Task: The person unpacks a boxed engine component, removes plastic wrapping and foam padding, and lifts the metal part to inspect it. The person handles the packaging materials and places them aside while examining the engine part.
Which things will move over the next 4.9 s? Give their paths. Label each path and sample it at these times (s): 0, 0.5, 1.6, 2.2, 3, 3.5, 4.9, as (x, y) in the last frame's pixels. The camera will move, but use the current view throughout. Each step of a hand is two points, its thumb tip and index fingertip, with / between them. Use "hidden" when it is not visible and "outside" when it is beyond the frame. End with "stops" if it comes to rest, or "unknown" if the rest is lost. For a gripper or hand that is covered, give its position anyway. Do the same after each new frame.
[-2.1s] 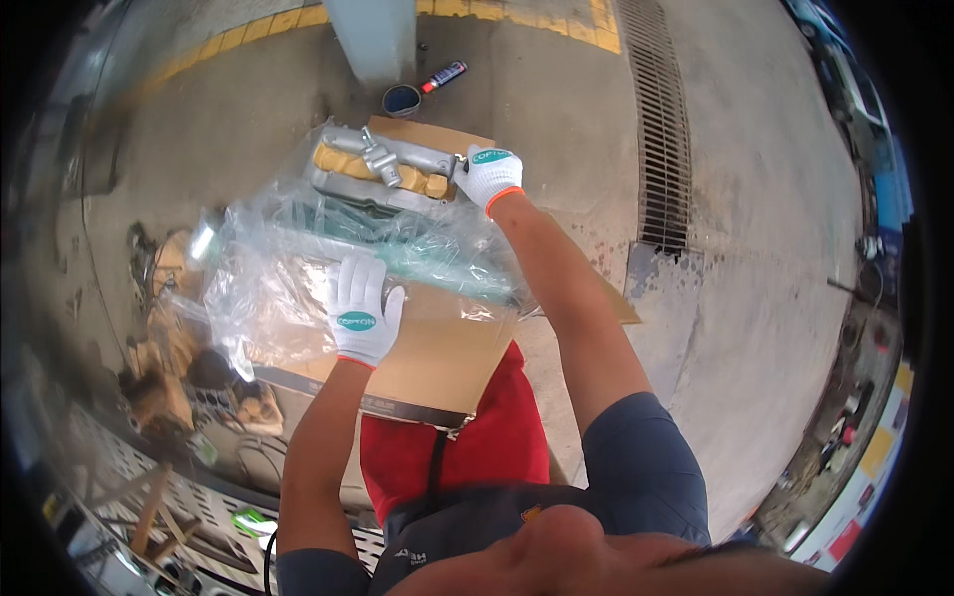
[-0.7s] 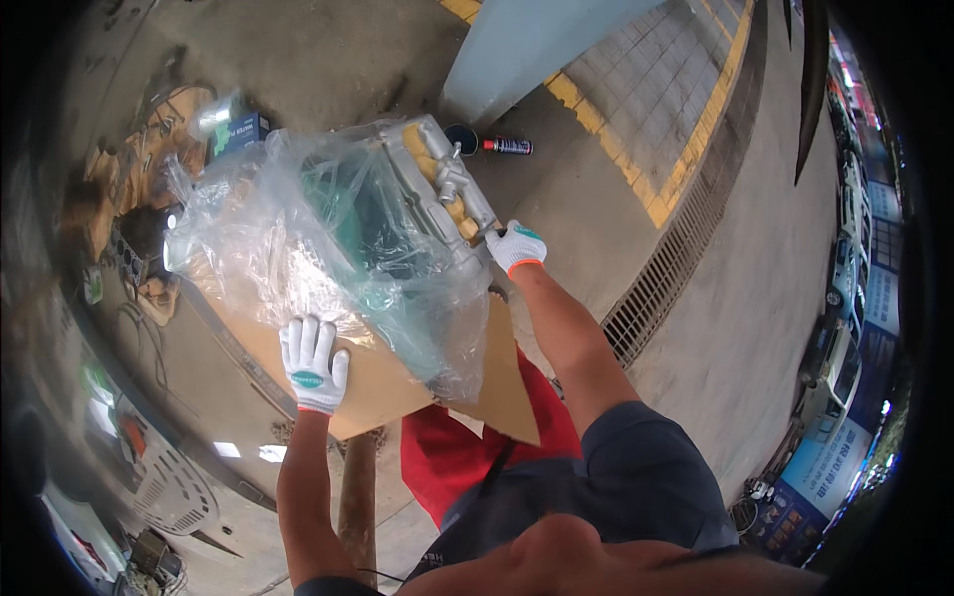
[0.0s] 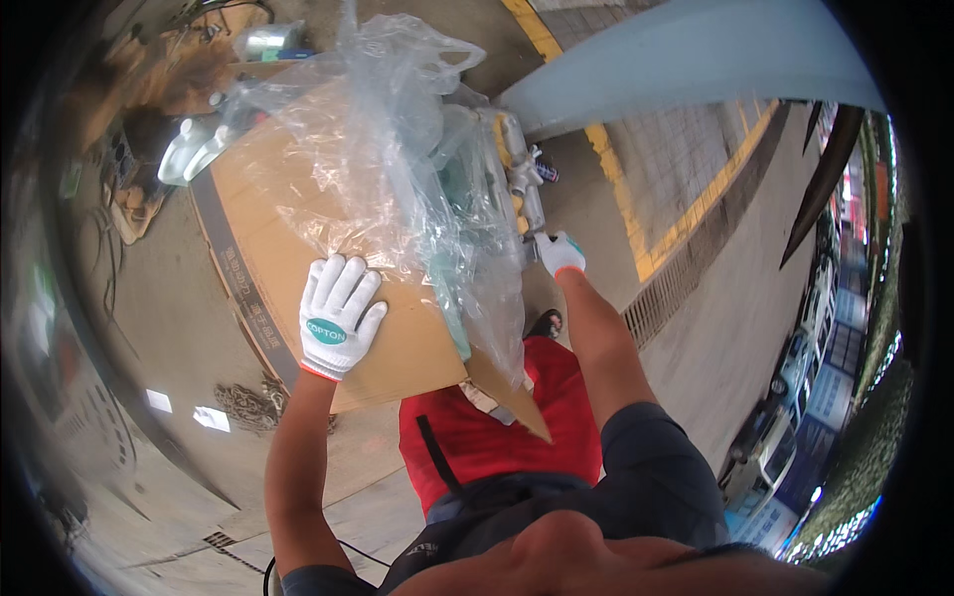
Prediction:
engine with silver head and black block: (499, 182) (515, 180) (509, 190) (524, 194) (503, 213) (490, 222) (456, 232)
large cardboard box: (328, 268) (374, 250) (358, 249) (443, 210) (443, 210) (443, 210) (356, 224)
clear plastic bag: (410, 179) (410, 179) (410, 179) (438, 202) (415, 304) (462, 278) (462, 278)
green-wrapped foam padding: (447, 246) hidden (383, 221) (455, 193) (455, 193) (455, 193) (360, 201)
left hand: (380, 305)/(372, 277) (478, 313)/(449, 285) (415, 329)/(390, 292) (459, 218)/(442, 207) (454, 444)/(453, 443) (525, 401)/(520, 371) (378, 402)/(341, 369)
right hand: (537, 234)/(553, 241) (533, 236)/(544, 241) (528, 259)/(541, 260) (522, 259)/(530, 270) (530, 266)/(536, 271) (529, 268)/(530, 277) (522, 277)/(515, 275)

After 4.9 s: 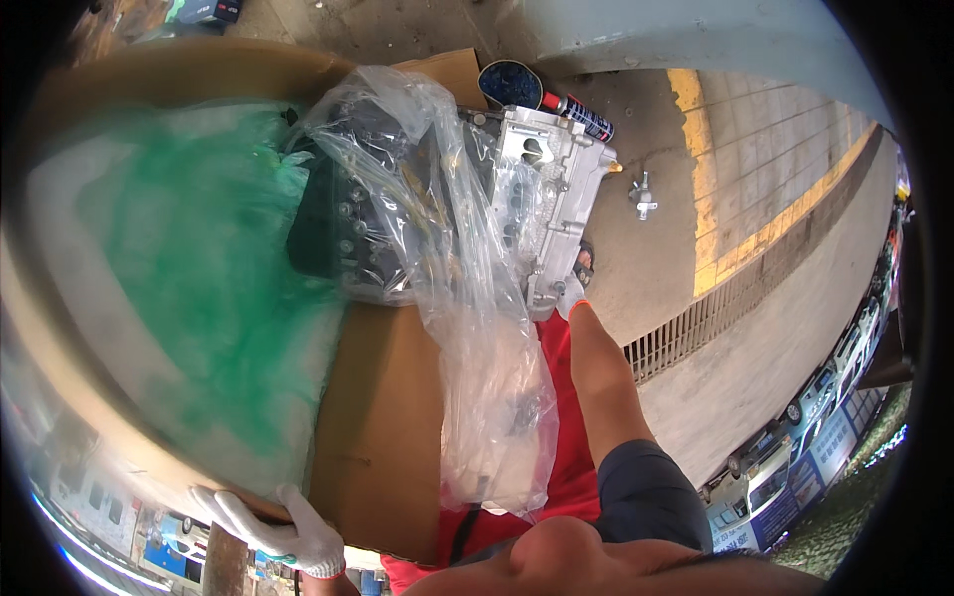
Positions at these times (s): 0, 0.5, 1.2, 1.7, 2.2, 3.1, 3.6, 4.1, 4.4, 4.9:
engine with silver head and black block: (470, 206) (378, 227) stops
large cardboard box: (201, 305) (93, 396) (207, 333) (226, 348) (263, 420) (251, 431) (242, 454) (232, 443) (208, 436) (148, 409)
green-wrapped foam padding: (186, 283) (122, 289) hidden hidden hidden hidden (221, 385) hidden hidden hidden
left hand: (271, 497)/(210, 488) (308, 499)/(295, 508) (99, 349)/(91, 326) (39, 252)/(50, 208) (77, 356)/(73, 332) (132, 407)/(133, 381) (143, 416)/(147, 393) (146, 440)/(149, 404) (119, 427)/(119, 392) (56, 322)/(55, 293)
right hand: (559, 266)/(552, 259) (453, 304)/(447, 263) (314, 414)/(378, 363) (358, 435)/(401, 403) (420, 465)/(452, 438) (290, 482)/(334, 460) (280, 519)/(316, 509) (435, 499)/(463, 478) (465, 543)/(457, 514) (270, 524)/(279, 507)

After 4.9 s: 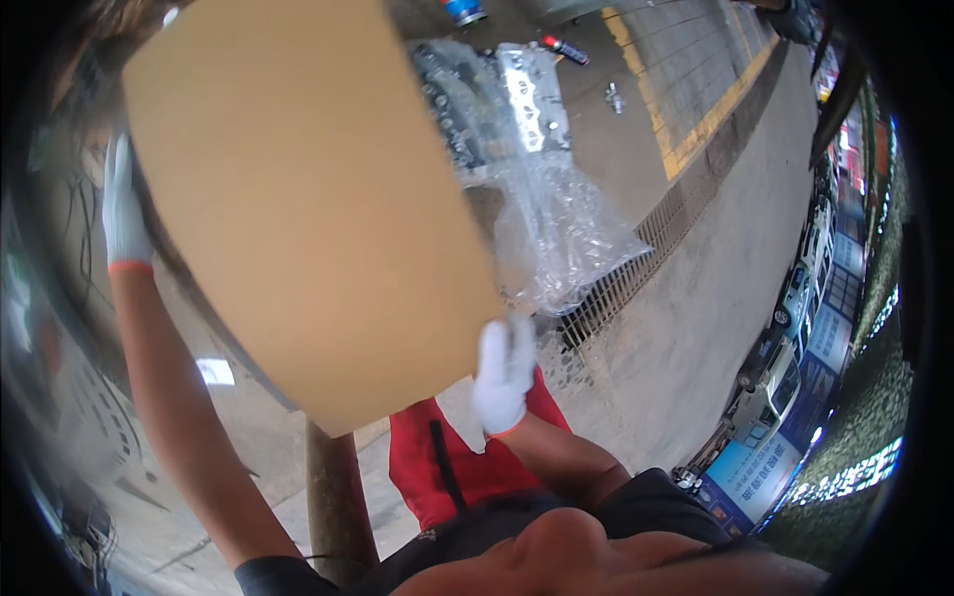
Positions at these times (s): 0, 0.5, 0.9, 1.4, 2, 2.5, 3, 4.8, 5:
large cardboard box: (306, 209) (293, 209) (322, 205) (279, 241) (227, 264) (221, 291) (247, 261) stops
green-wrapped foam padding: hidden (380, 154) (397, 157) (344, 166) (236, 229) (219, 242) (249, 222) stops
left hand: (124, 155)/(126, 134) (286, 403)/(254, 380) (478, 339)/(423, 334) (427, 324)/(407, 334) (197, 424)/(192, 426) (170, 392)/(171, 406) (289, 350)/(279, 347) (396, 240)/(398, 237) (389, 228)/(380, 227)
right hand: (490, 328)/(488, 311) (468, 354)/(472, 299) (469, 358)/(455, 314) (492, 345)/(441, 293) (293, 406)/(287, 366) (396, 329)/(391, 306) (548, 301)/(551, 292) (524, 229)/(527, 223) (525, 205)/(527, 188)

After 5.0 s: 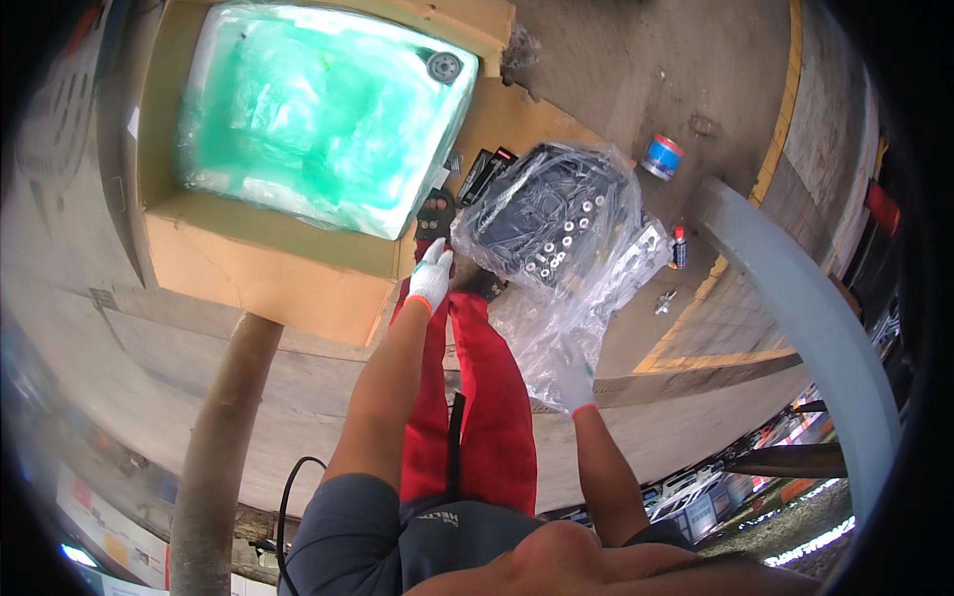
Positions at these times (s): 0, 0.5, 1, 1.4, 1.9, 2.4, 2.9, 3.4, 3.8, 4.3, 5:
clear plastic bag: (559, 268) (559, 268) (559, 268) (559, 268) (559, 268) (559, 268) (559, 268) (559, 268) (559, 268) (542, 253) (525, 242)
flat black packet: (487, 173) (487, 173) (508, 172) (502, 163) (312, 78) (290, 65) stops
small red, black and white parts box: (440, 176) (440, 176) (440, 176) (440, 176) (440, 176) (440, 176) (433, 154) (415, 170) (423, 161) (371, 112) (371, 112)
left hand: (448, 254)/(439, 240) (467, 189)/(456, 178) (499, 200)/(491, 195) (491, 185)/(488, 183) (454, 202)/(449, 199) (459, 173)/(471, 159) (447, 167)/(448, 156) (429, 188)/(431, 181) (442, 178)/(441, 165) (432, 276)/(426, 267) (458, 365)/(449, 345)
right hand: (554, 351)/(565, 336) (572, 234)/(599, 232) (581, 242)/(603, 238) (578, 241)/(603, 237) (570, 240)/(598, 234) (572, 241)/(599, 235) (562, 242)/(595, 236) (551, 238)/(588, 234) (552, 232)/(587, 229) (556, 320)/(585, 305) (496, 351)/(487, 341)

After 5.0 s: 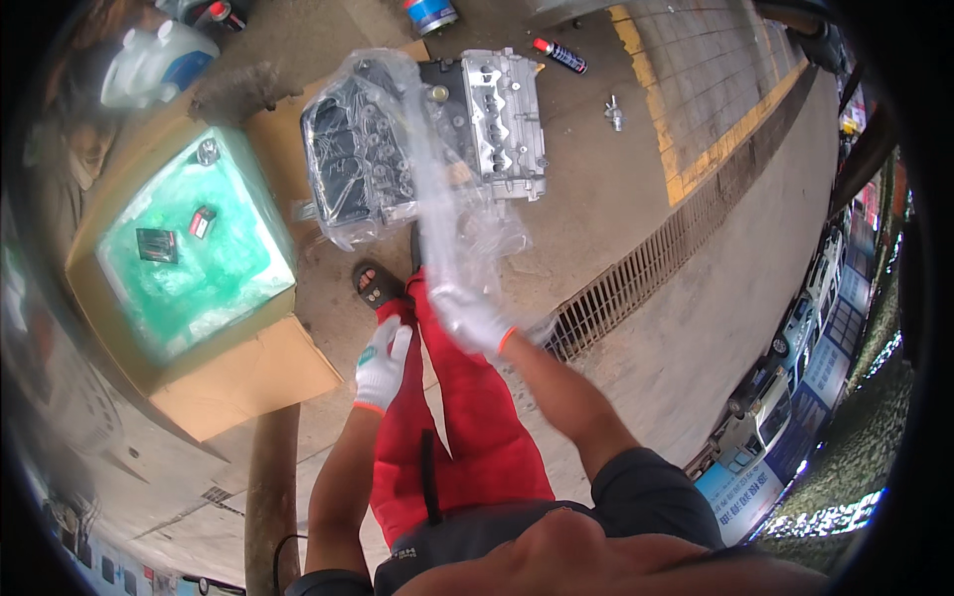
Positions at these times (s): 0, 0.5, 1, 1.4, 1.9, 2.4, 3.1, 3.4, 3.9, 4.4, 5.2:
engine with silver head and black block: (429, 137) (429, 137) (429, 137) (429, 137) (429, 137) (429, 137) (429, 137) (429, 137) (429, 137) (429, 137) (456, 145)
clear plastic bag: (417, 186) (319, 236) (325, 181) (306, 176) (319, 161) (312, 180) (311, 165) (317, 151) (310, 168) stops
left hand: (402, 334)/(394, 323) (160, 252)/(162, 238) (243, 233)/(237, 196) (424, 223)/(434, 181) (408, 199)/(402, 192) (321, 272)/(318, 268) (343, 155)/(347, 140) (293, 104)/(293, 86) (386, 284)/(382, 263) (473, 284)/(477, 284) (490, 225)/(498, 213)
right hand: (445, 296)/(435, 294) (341, 415)/(330, 383) (460, 260)/(484, 227) (417, 232)/(424, 211) (422, 256)/(422, 252) (393, 272)/(391, 257) (461, 307)/(457, 301) (507, 317)/(505, 314) (590, 385)/(592, 384) (646, 210)/(644, 212) (501, 65)/(500, 79)

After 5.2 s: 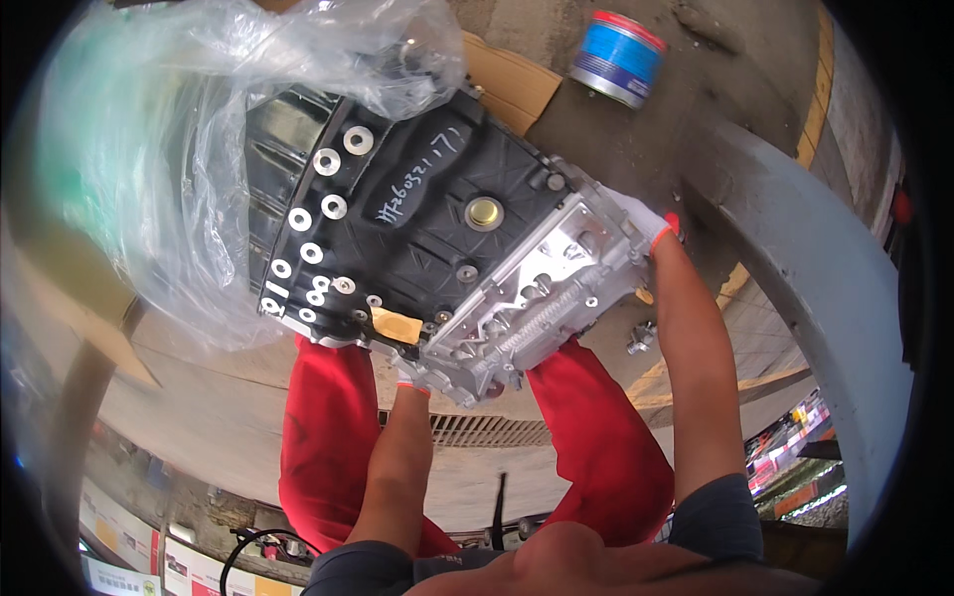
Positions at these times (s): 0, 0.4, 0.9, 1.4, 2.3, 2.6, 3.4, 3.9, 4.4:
engine with silver head and black block: (440, 238) (432, 235) (469, 265) (486, 279) (478, 447) (505, 508) (401, 312) (440, 356) (416, 315)
left hand: (412, 322)/(432, 316) (441, 317)/(460, 308) (459, 325)/(480, 313) (485, 330)/(509, 315) (435, 391)/(451, 365) (428, 450)/(376, 419) (248, 490)/(235, 450) (268, 496)/(282, 454) (257, 501)/(256, 460)
right hand: (599, 183)/(579, 191) (616, 185)/(601, 199) (645, 190)/(631, 207) (682, 189)/(666, 204) (773, 156)/(704, 125) (702, 284)/(701, 157) outside (631, 165)/(618, 145) (554, 175)/(570, 151)

